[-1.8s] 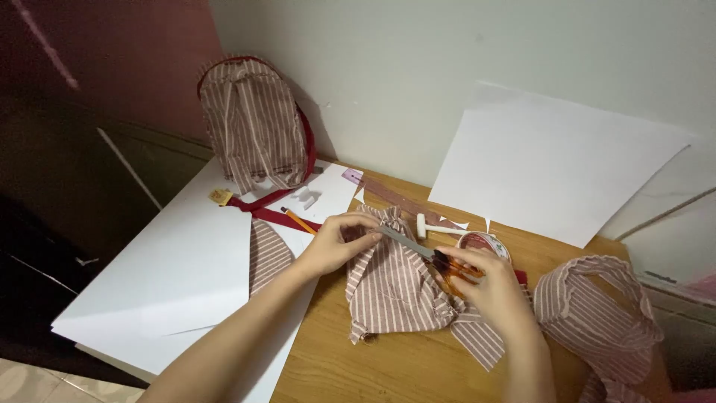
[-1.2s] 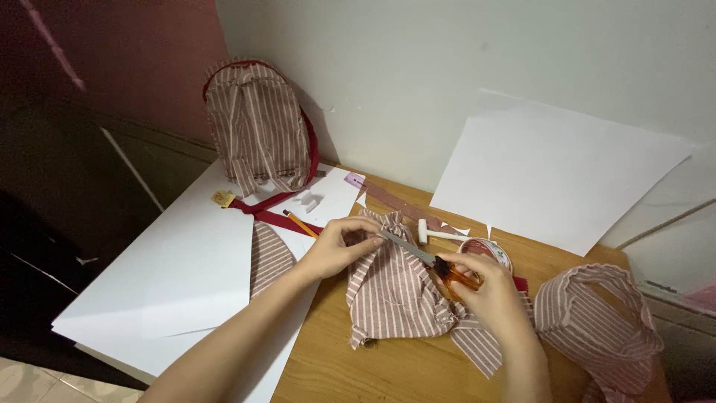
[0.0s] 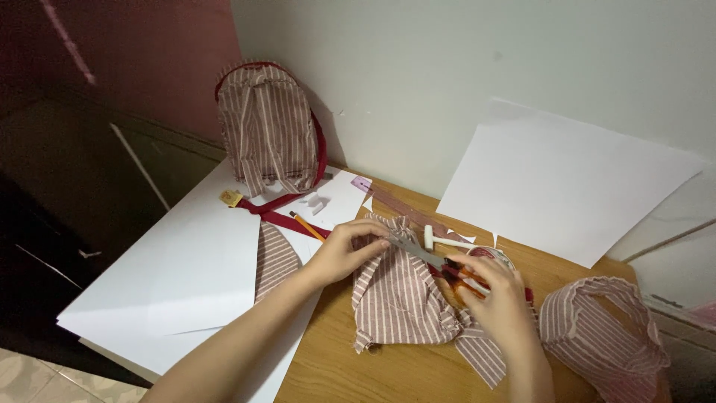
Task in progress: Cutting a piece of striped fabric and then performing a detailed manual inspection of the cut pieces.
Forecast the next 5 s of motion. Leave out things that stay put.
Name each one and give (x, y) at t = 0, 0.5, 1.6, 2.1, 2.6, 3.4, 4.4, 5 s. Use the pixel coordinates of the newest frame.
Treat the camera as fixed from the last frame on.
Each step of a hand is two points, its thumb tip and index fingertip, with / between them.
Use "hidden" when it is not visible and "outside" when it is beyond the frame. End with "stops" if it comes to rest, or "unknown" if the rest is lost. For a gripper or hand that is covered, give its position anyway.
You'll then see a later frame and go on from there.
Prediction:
left hand: (387, 246)/(395, 238) (387, 245)/(393, 238) (388, 243)/(395, 240) (387, 241)/(393, 240) (389, 245)/(391, 243) (388, 243)/(392, 239) (374, 235)/(384, 235) (366, 231)/(370, 240)
right hand: (458, 292)/(452, 255) (459, 290)/(453, 255) (458, 291)/(453, 257) (455, 296)/(449, 259) (461, 303)/(452, 262) (459, 303)/(448, 268) (452, 292)/(446, 256) (439, 294)/(443, 275)

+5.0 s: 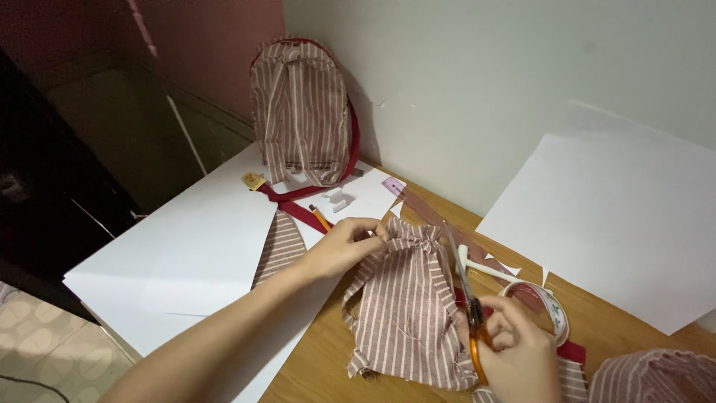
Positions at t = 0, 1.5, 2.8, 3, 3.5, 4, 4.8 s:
orange-handled scissors: (473, 307) (467, 333) (459, 335) stops
striped fabric piece with straps: (406, 308) (411, 320) stops
left hand: (385, 240)/(388, 250) (420, 257)/(414, 256) (408, 266)/(406, 265) (409, 266)/(407, 265) (409, 268)/(406, 266) stops
right hand: (461, 330)/(469, 308) (448, 347)/(460, 351) (442, 351)/(448, 354) (440, 351)/(447, 353) (441, 350)/(451, 343) (441, 349)/(445, 346) (444, 352)/(447, 350)

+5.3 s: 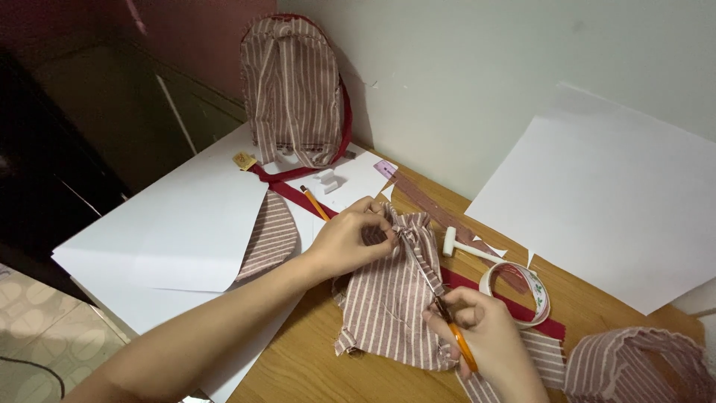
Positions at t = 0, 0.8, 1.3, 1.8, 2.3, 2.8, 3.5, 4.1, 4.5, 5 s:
left hand: (392, 243)/(392, 241) (388, 236)/(387, 235) (363, 195)/(364, 190) (397, 232)/(390, 232) (392, 238)/(391, 239) (391, 242)/(389, 241) (384, 232)/(392, 224) (399, 229)/(411, 197) (403, 234)/(410, 201) (397, 220)/(404, 202)

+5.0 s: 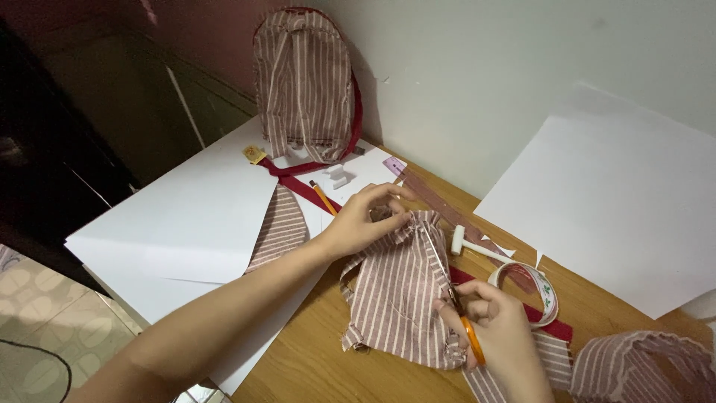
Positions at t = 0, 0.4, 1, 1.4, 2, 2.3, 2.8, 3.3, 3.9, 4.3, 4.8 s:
orange-handled scissors: (455, 299) (447, 296) (460, 281) (461, 266) (480, 259) (476, 260) (476, 259) (480, 264) stops
left hand: (408, 218)/(415, 200) (409, 216)/(412, 212) (404, 217)/(415, 211) (402, 217)/(415, 206) (404, 214)/(415, 211) stops
right hand: (436, 308)/(446, 296) (430, 308)/(439, 299) (442, 306)/(457, 272) (460, 307)/(482, 248) (499, 291)/(502, 256) (491, 290)/(499, 256) (496, 286)/(495, 256) (498, 286)/(502, 258) (506, 284)/(506, 257) (510, 282)/(503, 256) (506, 283)/(500, 255)

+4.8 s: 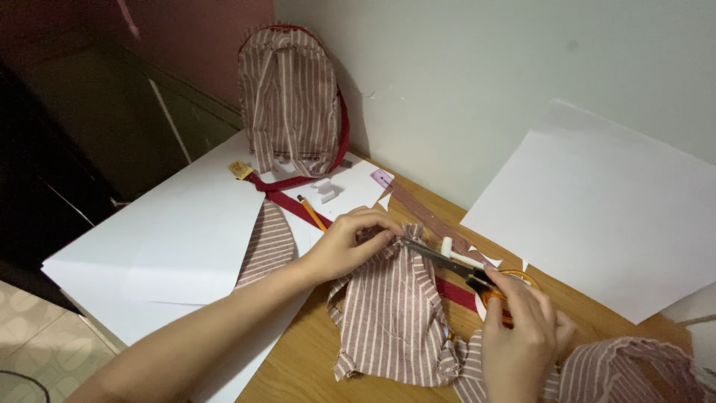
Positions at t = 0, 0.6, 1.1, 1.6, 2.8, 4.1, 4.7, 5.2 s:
right hand: (495, 298)/(488, 271) (499, 298)/(488, 272) (493, 297)/(488, 272) (498, 298)/(488, 272) (500, 299)/(494, 273) (465, 300)/(483, 260) (464, 300)/(481, 258) (468, 304)/(476, 268)

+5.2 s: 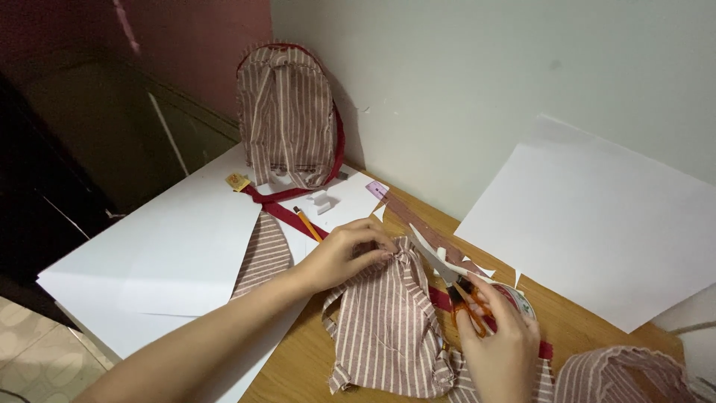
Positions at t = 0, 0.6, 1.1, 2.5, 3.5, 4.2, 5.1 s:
orange-handled scissors: (456, 282) (444, 293) stops
right hand: (462, 315)/(470, 278) (455, 325)/(465, 283) (455, 321)/(464, 285) (456, 321)/(460, 292) stops

